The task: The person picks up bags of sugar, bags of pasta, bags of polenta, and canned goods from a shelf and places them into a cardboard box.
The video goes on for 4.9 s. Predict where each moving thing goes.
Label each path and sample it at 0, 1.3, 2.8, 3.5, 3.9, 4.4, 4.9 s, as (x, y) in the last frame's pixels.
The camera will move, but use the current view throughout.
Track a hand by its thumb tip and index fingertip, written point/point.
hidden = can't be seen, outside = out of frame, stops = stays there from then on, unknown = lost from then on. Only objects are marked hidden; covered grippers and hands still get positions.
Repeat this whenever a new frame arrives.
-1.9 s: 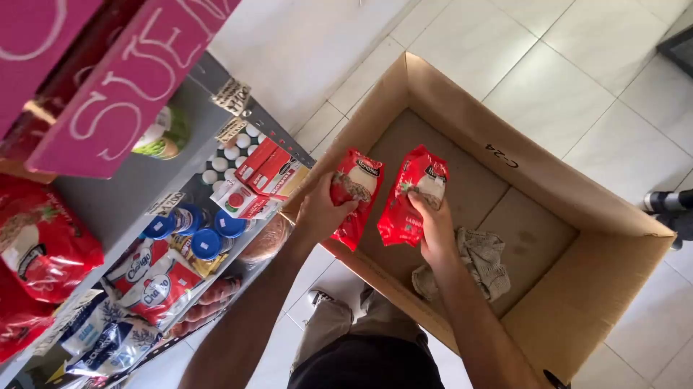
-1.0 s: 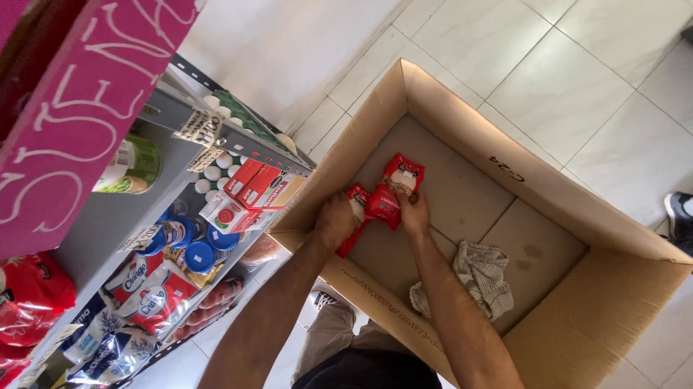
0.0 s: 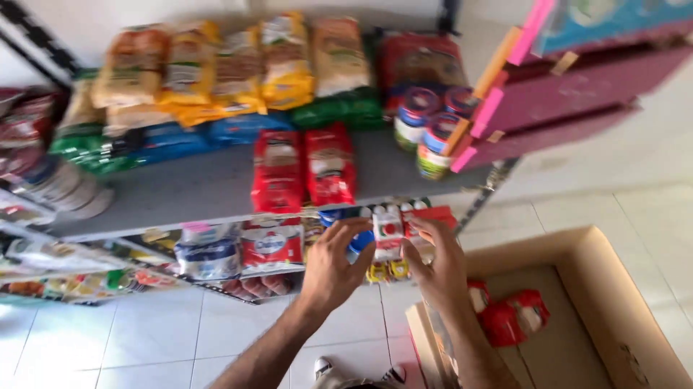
red food bag: (277, 171) (289, 170) (495, 303) (507, 283) (511, 275) (504, 275) (504, 275)
red food bag: (329, 164) (327, 157) (574, 324) (548, 299) (545, 298) stops
left hand: (373, 247)/(372, 227) (300, 184)/(283, 175) (506, 316)/(490, 282) (504, 281)/(512, 269) (506, 312)/(512, 298) outside outside
right hand: (403, 244)/(412, 221) (317, 180)/(349, 141) (558, 331)/(606, 334) (523, 301)/(560, 304) (528, 306)/(555, 307) (521, 318)/(550, 313) outside

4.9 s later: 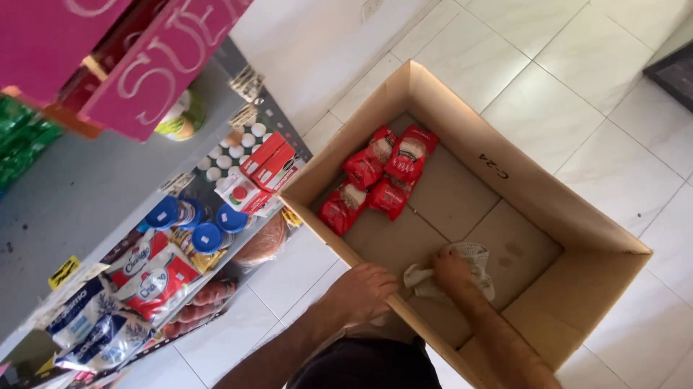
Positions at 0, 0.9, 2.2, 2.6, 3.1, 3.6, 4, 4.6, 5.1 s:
beige cleaning cloth: (457, 271) (297, 289) (115, 287) (143, 280) stops
left hand: (390, 309)/(396, 289) (297, 349)/(263, 305) (117, 295)/(131, 294) (135, 307)/(137, 297) outside outside outside outside outside
right hand: (434, 276)/(434, 260) (295, 309)/(299, 275) (147, 328)/(124, 317) (142, 331)/(123, 323) outside outside outside outside outside

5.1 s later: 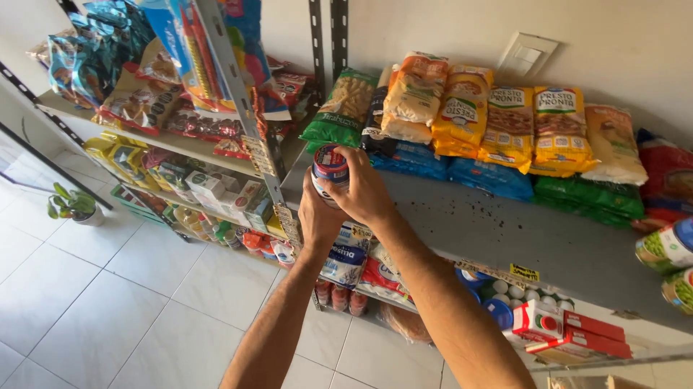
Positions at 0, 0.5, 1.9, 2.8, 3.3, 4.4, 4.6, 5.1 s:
stack of white-labelled cans: (328, 189) (433, 231) outside outside outside outside stops
blue and red tuna can: (330, 164) (454, 212) outside outside outside outside outside outside
left hand: (355, 199)/(309, 168) (456, 249)/(419, 200) outside outside outside outside outside outside
right hand: (320, 181)/(335, 149) (432, 236)/(470, 199) outside outside outside outside outside outside

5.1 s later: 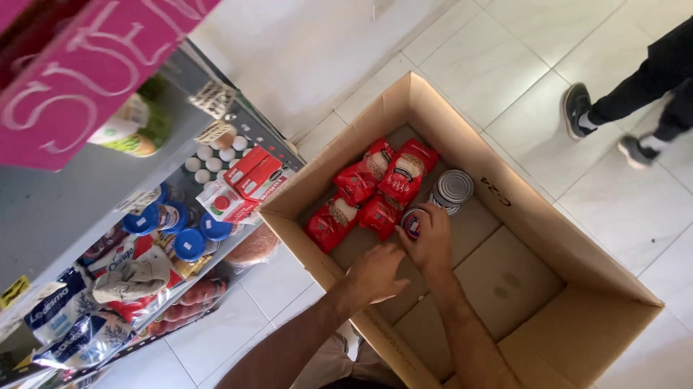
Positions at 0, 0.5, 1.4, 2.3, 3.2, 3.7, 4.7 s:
green can topped with tuna can: hidden (10, 92) (10, 92) (32, 73) outside (185, 347) (382, 257)
green can topped with tuna can: (132, 124) (132, 124) (132, 124) (103, 92) (147, 241) (307, 287) (417, 263)
left hand: (407, 279)/(403, 255) (303, 304)/(289, 268) (26, 223)/outside (95, 105)/outside (56, 304)/outside (232, 363)/(145, 306) (378, 285)/(395, 231)
right hand: (395, 227)/(413, 215) (289, 274)/(291, 253) (64, 195)/(49, 127) (63, 129)/(66, 70) (108, 282)/(103, 255) (264, 322)/(296, 315) (405, 280)/(430, 262)

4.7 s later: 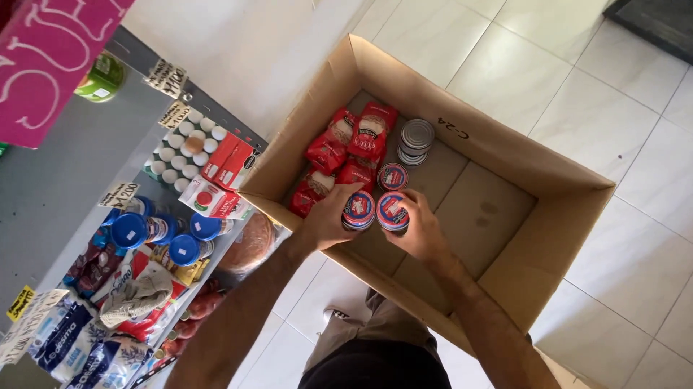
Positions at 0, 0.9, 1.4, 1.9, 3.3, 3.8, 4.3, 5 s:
green can topped with tuna can: (357, 211) (352, 212) (345, 217) (348, 220) hidden hidden hidden hidden
green can topped with tuna can: (393, 213) (376, 226) (364, 234) (358, 239) hidden hidden hidden hidden
green vegetable can: (101, 79) (101, 79) (101, 79) (101, 79) (101, 79) (55, 65) (79, 60) (65, 245)
blue and red tuna can: outside outside outside outside outside outside (7, 38) outside
left hand: (360, 238)/(363, 184) (337, 220)/(363, 200) (334, 219)/(359, 205) (337, 225)/(360, 206) (60, 259)/(44, 242) (37, 214)/(18, 204) (44, 209)/(35, 210) (56, 241)/(27, 223)
right hand: (384, 229)/(400, 204) (378, 245)/(370, 210) (363, 254)/(360, 218) (363, 261)/(357, 222) (59, 213)/(41, 163) (11, 99)/outside (29, 59)/outside (22, 258)/outside

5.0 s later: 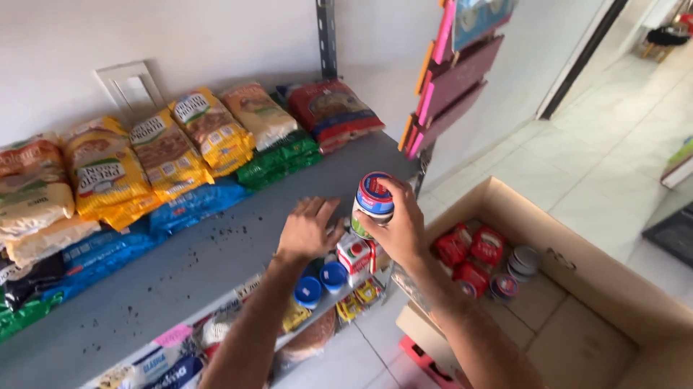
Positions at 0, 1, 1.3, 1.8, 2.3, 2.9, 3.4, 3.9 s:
green vegetable can: (368, 219) (522, 288) (525, 291) (515, 299) (507, 307) hidden hidden (507, 313)
blue and red tuna can: (376, 193) (567, 265) (563, 288) (544, 297) (528, 305) (538, 290) (550, 271) hidden
left hand: (343, 220)/(336, 203) (547, 311)/(512, 270) (538, 313)/(518, 278) (515, 316)/(508, 289) (498, 324)/(499, 300) (516, 300)/(517, 285) (490, 284)/(476, 262) (368, 314)/(356, 294)
right hand: (355, 215)/(380, 178) (546, 285)/(563, 262) (545, 298)/(565, 286) (530, 305)/(544, 289) (520, 316)/(532, 296) (521, 283)/(527, 269) (485, 250)/(482, 239) (369, 292)/(359, 280)

